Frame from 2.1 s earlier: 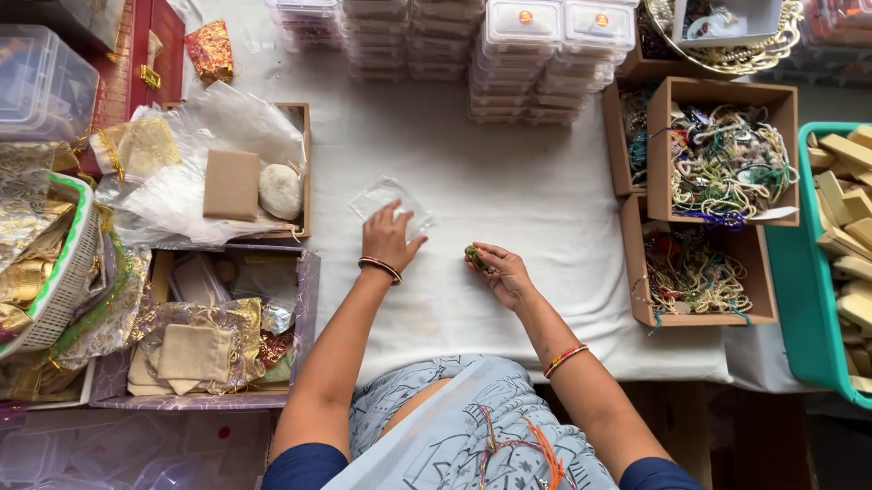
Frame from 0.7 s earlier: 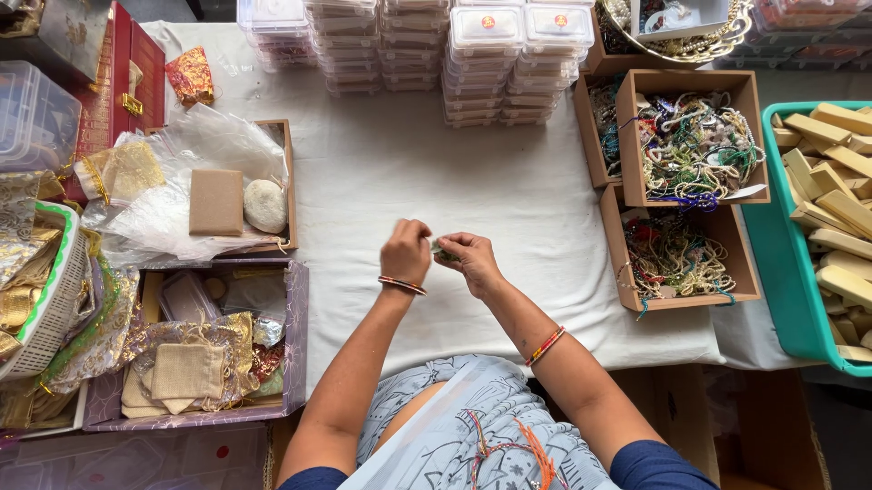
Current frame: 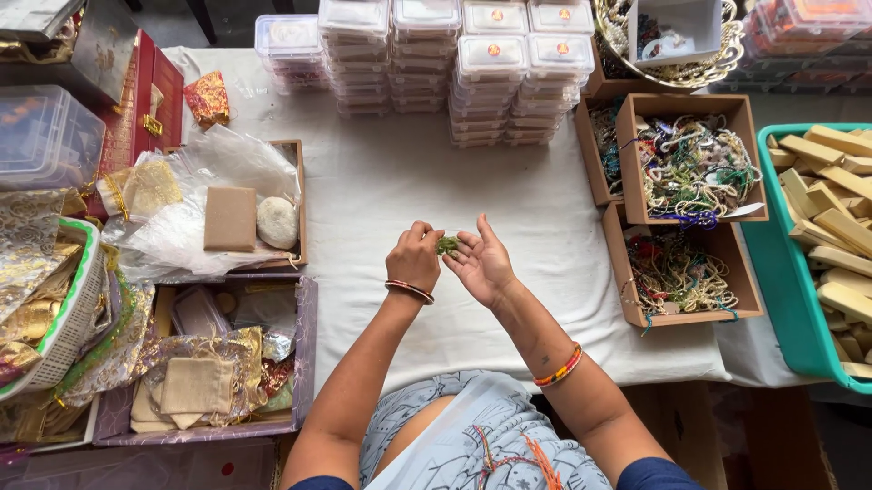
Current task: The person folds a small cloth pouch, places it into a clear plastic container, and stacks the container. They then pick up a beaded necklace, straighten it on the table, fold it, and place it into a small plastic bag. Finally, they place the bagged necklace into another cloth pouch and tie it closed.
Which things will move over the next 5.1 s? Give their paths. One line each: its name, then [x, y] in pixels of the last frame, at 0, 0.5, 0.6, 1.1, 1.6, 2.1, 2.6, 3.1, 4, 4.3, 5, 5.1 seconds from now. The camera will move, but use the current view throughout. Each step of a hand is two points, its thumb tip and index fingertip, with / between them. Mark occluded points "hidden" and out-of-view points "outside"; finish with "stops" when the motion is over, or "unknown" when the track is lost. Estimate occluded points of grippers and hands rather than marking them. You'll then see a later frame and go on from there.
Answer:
green beaded necklace: [447, 245] [454, 242] [456, 242] [434, 227] [463, 232] [464, 243] [465, 252] [466, 261] [480, 261] [471, 266] [474, 276] [472, 275]
small clear plastic bag: [444, 242] [453, 225] [451, 230] [446, 206] [462, 213] [460, 230] [460, 230] [460, 230] [475, 250] [466, 253] stops
beige drawstring cloth pouch: [196, 385] [196, 385] [196, 385] [196, 385] [196, 385] [196, 385] [187, 380] [178, 321] [406, 246] [404, 254] stops
left hand: [433, 240]/[441, 233] [443, 214]/[425, 206] [429, 206]/[413, 193] [437, 224]/[434, 214] [460, 247]/[448, 213] [278, 286]/[262, 277] [229, 387]/[202, 380] [196, 337]/[190, 341] [440, 285]/[435, 273] [465, 284]/[461, 250] [474, 267]/[463, 243] [465, 265]/[462, 248]
right hand: [486, 217]/[456, 235] [444, 238]/[444, 200] [453, 220]/[456, 215] [472, 198]/[484, 197] [470, 221]/[470, 214] [454, 267]/[469, 227] [453, 269]/[459, 236] [472, 240]/[489, 212] [484, 237]/[487, 235] [477, 248]/[477, 238] [489, 232]/[480, 236] [485, 233]/[476, 237]

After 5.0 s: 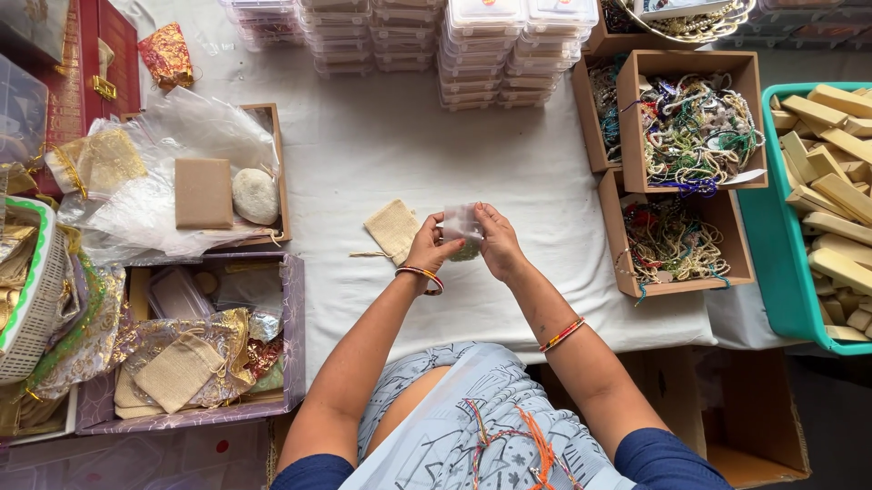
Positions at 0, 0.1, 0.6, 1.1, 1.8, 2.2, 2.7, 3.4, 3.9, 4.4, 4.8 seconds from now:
green beaded necklace: [463, 250] [461, 250] [450, 241] [451, 246] [454, 240] [437, 257] [434, 239] [430, 214] [436, 218] [457, 238] [455, 228]
small clear plastic bag: [462, 230] [458, 232] [451, 229] [450, 232] [456, 231] [437, 249] [442, 236] [450, 216] [448, 226] [459, 243] [464, 218]
left hand: [463, 242]/[451, 216] [454, 239]/[450, 221] [439, 228]/[427, 201] [439, 229]/[438, 203] [426, 234]/[411, 222] [411, 239]/[407, 235] [419, 219]/[432, 225] [429, 255]/[420, 213] [435, 269]/[442, 227] [443, 245]/[447, 215] [464, 237]/[463, 226]
right hand: [479, 205]/[469, 209] [475, 206]/[466, 210] [444, 253]/[444, 211] [438, 260]/[450, 213] [452, 233]/[457, 218] [439, 249]/[443, 243] [446, 252]/[450, 245] [495, 230]/[489, 220] [464, 249]/[462, 246] [475, 250]/[480, 227] [478, 222]/[482, 202]

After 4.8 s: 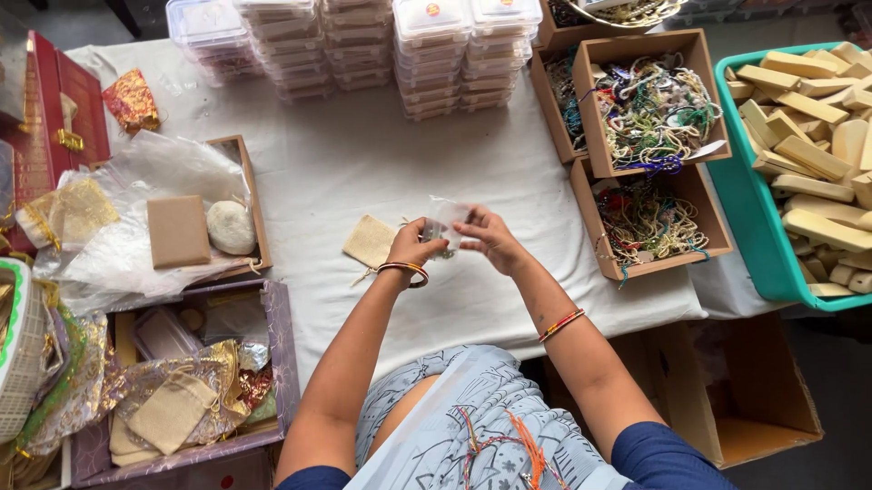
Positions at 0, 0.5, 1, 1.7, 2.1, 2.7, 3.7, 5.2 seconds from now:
green beaded necklace: [436, 235] [447, 244] [447, 238] [449, 250] [430, 244] [433, 244] [425, 246] [434, 240]
small clear plastic bag: [444, 225] [448, 233] [448, 232] [451, 255] [430, 250] [433, 244] [422, 249] [434, 241]
beige drawstring cloth pouch: [371, 241] [371, 241] [371, 241] [373, 238] [385, 240] [388, 235] [389, 228] [416, 275]
left hand: [446, 243]/[444, 233] [443, 234]/[442, 228] [440, 229]/[444, 223] [409, 256]/[399, 242] [407, 244]/[403, 243] [410, 251]/[410, 240] [403, 257]/[396, 253] [419, 247]/[417, 242]
right hand: [458, 227]/[459, 207] [454, 232]/[452, 225] [454, 238]/[452, 238] [456, 245]/[459, 234] [436, 245]/[448, 242] [433, 255]/[438, 238] [427, 250]/[435, 240] [437, 248]/[432, 230]

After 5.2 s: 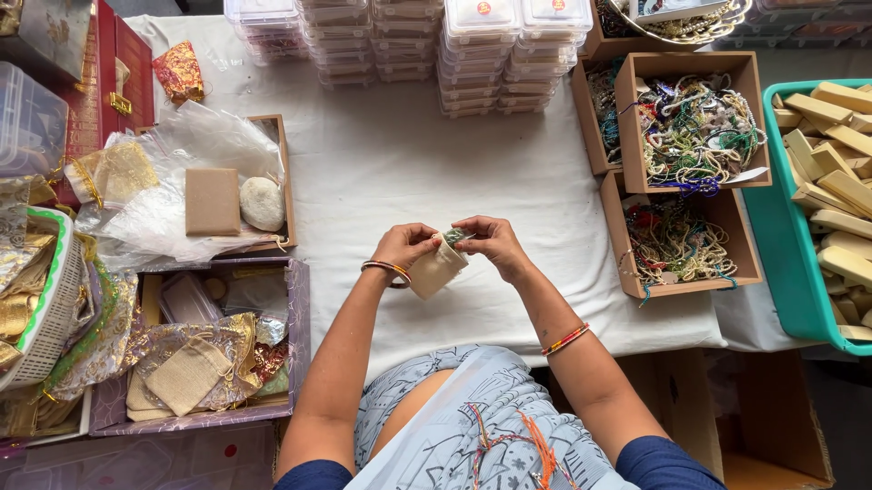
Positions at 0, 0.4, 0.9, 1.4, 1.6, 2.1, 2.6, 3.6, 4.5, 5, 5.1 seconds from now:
beige drawstring cloth pouch: [435, 268] [438, 255] [434, 258] [441, 239] [445, 217] stops
left hand: [439, 241]/[438, 236] [432, 222]/[434, 222] [435, 232]/[437, 232] [435, 226]/[427, 192] [431, 223]/[427, 201] [420, 256]/[412, 253] [433, 225]/[437, 215] [432, 227]/[428, 206] [429, 229]/[429, 227] [429, 249]/[429, 228] [430, 246]/[430, 230]
right hand: [457, 244]/[454, 226] [446, 238]/[454, 222] [439, 261]/[444, 255] [454, 241]/[460, 229] [459, 265]/[463, 259] [462, 253]/[470, 250] [472, 236]/[471, 236] [439, 219]/[443, 210] [457, 231]/[457, 229] [454, 234]/[447, 224] [450, 233]/[451, 229]

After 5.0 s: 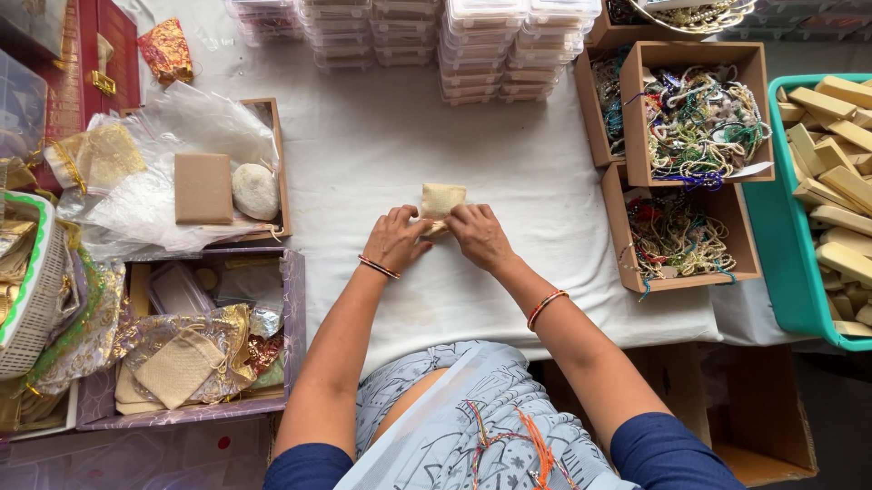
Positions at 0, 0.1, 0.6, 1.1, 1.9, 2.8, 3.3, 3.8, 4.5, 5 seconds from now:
beige drawstring cloth pouch: [441, 207] [439, 211] [442, 229] [444, 232] [444, 236] [490, 276] [485, 251] [486, 253] [492, 256] [489, 245]
clear plastic container with red sticker: [217, 446] [217, 446] [217, 446] [217, 446] [217, 446] [217, 446] [217, 446] [217, 446] [196, 443] [85, 367]
left hand: [428, 244]/[428, 223] [429, 241]/[429, 225] [437, 232]/[435, 230] [436, 233]/[433, 225] [435, 219]/[436, 215] [481, 258]/[463, 234] [170, 471]/outside outside [226, 442]/[176, 444] [117, 392]/[77, 416]
right hand: [453, 230]/[447, 219] [450, 228]/[450, 224] [446, 235]/[453, 232] [444, 238]/[454, 228] [444, 249]/[441, 231] [479, 278]/[472, 251] [487, 244]/[482, 235] [489, 249]/[486, 240] [495, 250]/[494, 238] [495, 237]/[495, 232]

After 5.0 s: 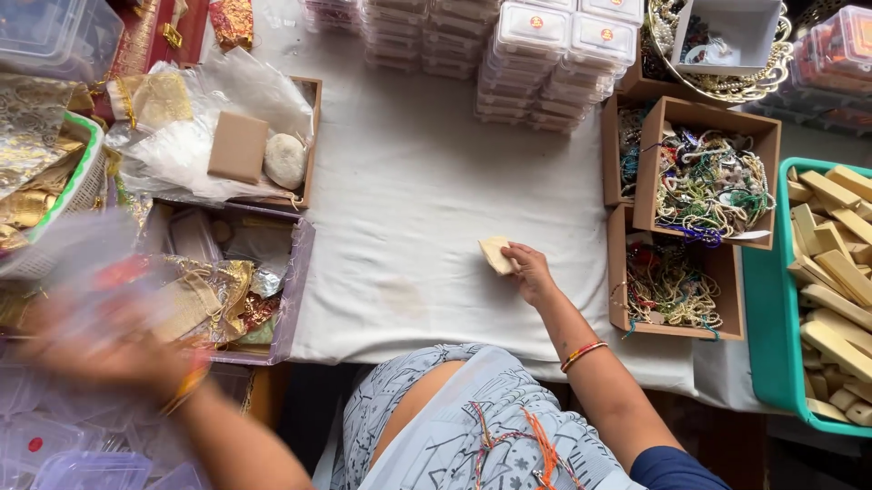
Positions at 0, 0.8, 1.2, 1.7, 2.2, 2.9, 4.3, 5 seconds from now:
beige drawstring cloth pouch: [496, 253] [481, 221] [483, 219] [465, 195] [456, 242] hidden hidden hidden
clear plastic container with red sticker: [109, 275] [459, 242] [460, 232] [457, 229] [461, 232] [460, 238] outside outside
left hand: [127, 310]/[86, 325] [445, 280]/[450, 218] [455, 260]/[437, 217] [448, 266]/[442, 197] [445, 265]/[447, 208] [445, 267]/[450, 232] [421, 233]/[401, 172] [426, 231]/[405, 171]
right hand: [503, 247]/[504, 244] [476, 255]/[482, 232] [489, 242]/[487, 229] [479, 204]/[475, 188] [459, 244]/[460, 239] [467, 266]/[464, 235] outside outside

